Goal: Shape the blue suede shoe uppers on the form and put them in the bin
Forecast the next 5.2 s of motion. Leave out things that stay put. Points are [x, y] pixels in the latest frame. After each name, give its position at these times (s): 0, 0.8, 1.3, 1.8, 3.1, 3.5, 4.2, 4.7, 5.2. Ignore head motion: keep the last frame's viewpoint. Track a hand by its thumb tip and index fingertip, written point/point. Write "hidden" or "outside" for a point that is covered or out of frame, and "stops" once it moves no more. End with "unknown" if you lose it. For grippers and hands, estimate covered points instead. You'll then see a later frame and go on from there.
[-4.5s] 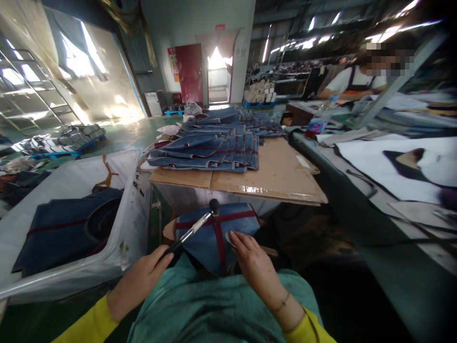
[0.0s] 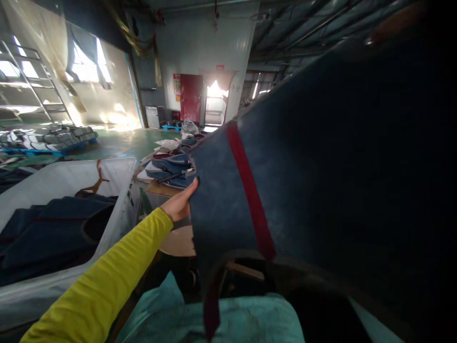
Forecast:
small flat white scraper: hidden [225, 179] [255, 238] [255, 248] [247, 232] [226, 233] [215, 237] [214, 237] [213, 231]
blue suede upper with red stripes: [286, 181] [208, 227] [211, 249] [209, 239] stops
left hand: [198, 179]/[211, 186] [148, 234]/[153, 227] [164, 233]/[164, 226] [241, 244]/[245, 231] [242, 245]/[242, 235] [224, 245]/[225, 235] [207, 257]/[210, 242] [209, 244]/[213, 239] [209, 245]/[214, 238]

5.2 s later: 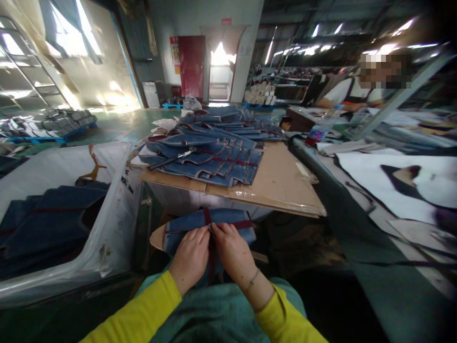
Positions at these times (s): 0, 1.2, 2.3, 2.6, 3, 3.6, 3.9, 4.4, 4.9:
metal mallet with black handle: [175, 158] [175, 158] [173, 156] [177, 156] [150, 208] [176, 231] [182, 233] [184, 252] [214, 225]
small flat white scraper: [211, 227] [192, 233] [158, 237] [169, 235] [204, 239] [218, 249] [221, 250] stops
left hand: [206, 243]/[213, 234] [184, 247]/[191, 234] [164, 166]/[165, 159] [169, 169]/[167, 166] [137, 233]/[140, 233] [144, 275]/[152, 259] [153, 271]/[158, 257] [158, 274]/[161, 264] [188, 252]/[191, 239]
right hand: [218, 235]/[209, 227] [200, 242]/[192, 231] [165, 245]/[159, 236] [178, 243]/[170, 232] [210, 249]/[202, 236] [226, 262]/[218, 246] [227, 261]/[220, 245] [231, 260]/[223, 246] [231, 262]/[223, 245]

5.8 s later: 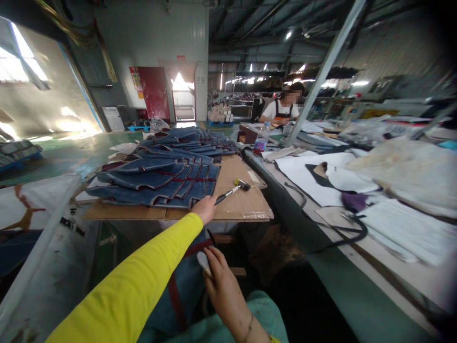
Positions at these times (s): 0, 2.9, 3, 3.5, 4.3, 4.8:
metal mallet with black handle: [229, 193] hidden [208, 207] stops
small flat white scraper: [204, 262] [261, 163] [251, 195] [201, 290] [189, 210] [200, 219]
blue suede upper with red stripes: hidden [206, 269] [188, 264] [133, 295] [147, 262] [167, 282]
left hand: [215, 207]/[218, 200] [151, 235]/[170, 236] unknown
right hand: [212, 279]/[202, 250] [256, 169]/[234, 184] [247, 197]/[227, 215] [187, 297]/[190, 281] [177, 223]/[187, 224] [196, 224]/[192, 217]

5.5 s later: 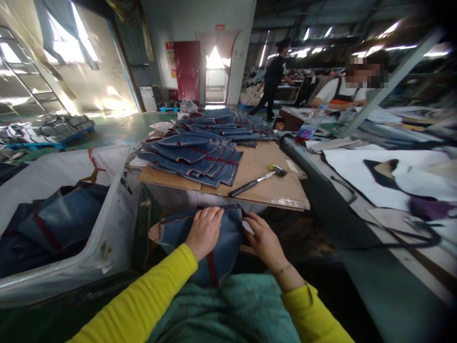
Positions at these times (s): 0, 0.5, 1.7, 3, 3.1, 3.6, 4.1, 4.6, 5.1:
small flat white scraper: [248, 227] [254, 240] [224, 222] [203, 227] [203, 225] [203, 221] hidden hidden hidden
blue suede upper with red stripes: [207, 242] [204, 236] [200, 231] stops
left hand: [219, 224]/[226, 212] [218, 228]/[222, 225] [220, 232]/[222, 223] [199, 236]/[203, 230] [199, 236]/[204, 229] [201, 233]/[205, 225] [204, 230]/[207, 221] [190, 236]/[195, 224] [159, 242]/[163, 230]
right hand: [245, 230]/[239, 221] [249, 240]/[244, 232] [229, 231]/[223, 219] [208, 229]/[204, 230] [208, 228]/[204, 229] [211, 228]/[204, 219] [240, 227]/[231, 215] [202, 229]/[195, 220] [172, 237]/[164, 227]

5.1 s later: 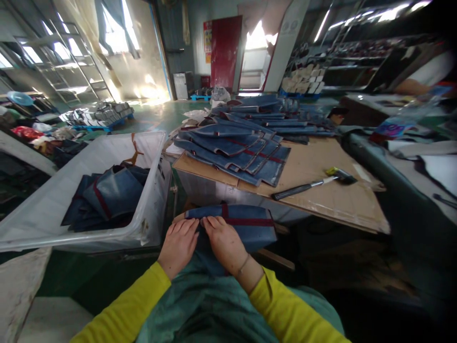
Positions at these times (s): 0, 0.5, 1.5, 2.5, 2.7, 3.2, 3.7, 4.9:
metal mallet with black handle: [313, 185] [313, 185] [329, 181] [222, 235] [226, 230] [241, 236] [249, 230] [201, 232]
small flat white scraper: hidden hidden hidden [252, 248] [253, 248] [254, 249] [255, 250] [245, 261]
left hand: [198, 234]/[201, 222] [193, 235]/[193, 220] [308, 195]/[305, 190] [198, 260]/[198, 253] [199, 257]/[201, 253] [219, 251]/[217, 255] [220, 258]/[221, 250] [181, 273]/[183, 261]
right hand: [211, 231]/[202, 219] [199, 228]/[193, 218] [242, 249]/[231, 235] [268, 265]/[254, 242] [267, 263]/[255, 242] [268, 264]/[256, 242] [268, 265]/[255, 242] [240, 265]/[233, 254]

